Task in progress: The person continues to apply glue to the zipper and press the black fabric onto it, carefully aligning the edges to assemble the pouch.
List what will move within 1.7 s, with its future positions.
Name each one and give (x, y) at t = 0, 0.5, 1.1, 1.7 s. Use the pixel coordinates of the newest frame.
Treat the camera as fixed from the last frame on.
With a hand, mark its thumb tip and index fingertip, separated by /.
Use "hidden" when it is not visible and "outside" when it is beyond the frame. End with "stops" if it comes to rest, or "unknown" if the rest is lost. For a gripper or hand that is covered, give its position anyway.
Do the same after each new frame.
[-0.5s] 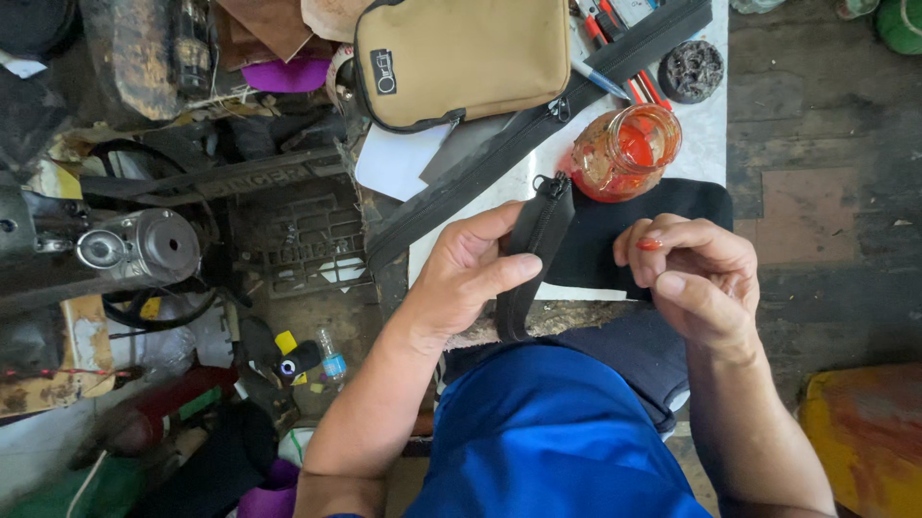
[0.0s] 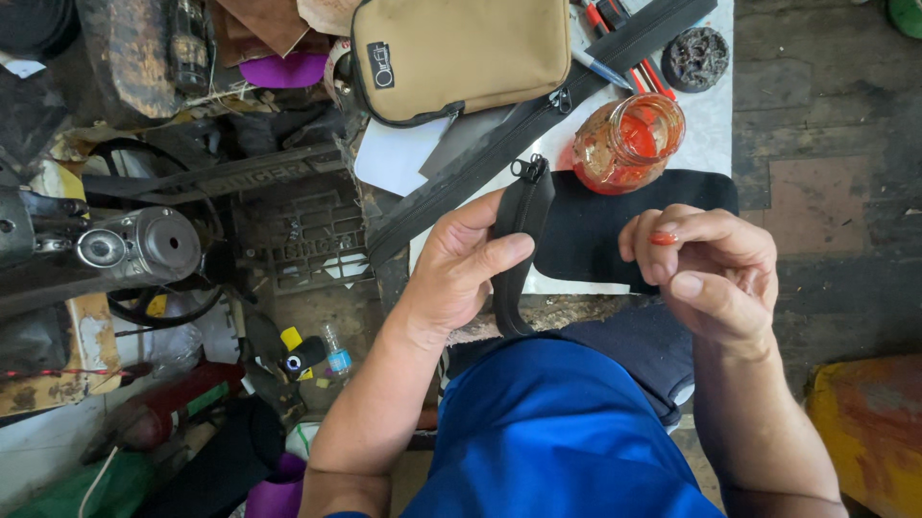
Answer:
short black zipper strip with ring pull: (514, 242) (520, 254) (528, 253) (530, 254)
left hand: (529, 243)/(545, 191) (528, 261)/(538, 208) (529, 249)/(548, 211) (528, 251)/(550, 212)
right hand: (678, 289)/(666, 239) (630, 295)/(604, 221) (628, 298)/(597, 212) (652, 294)/(596, 193)

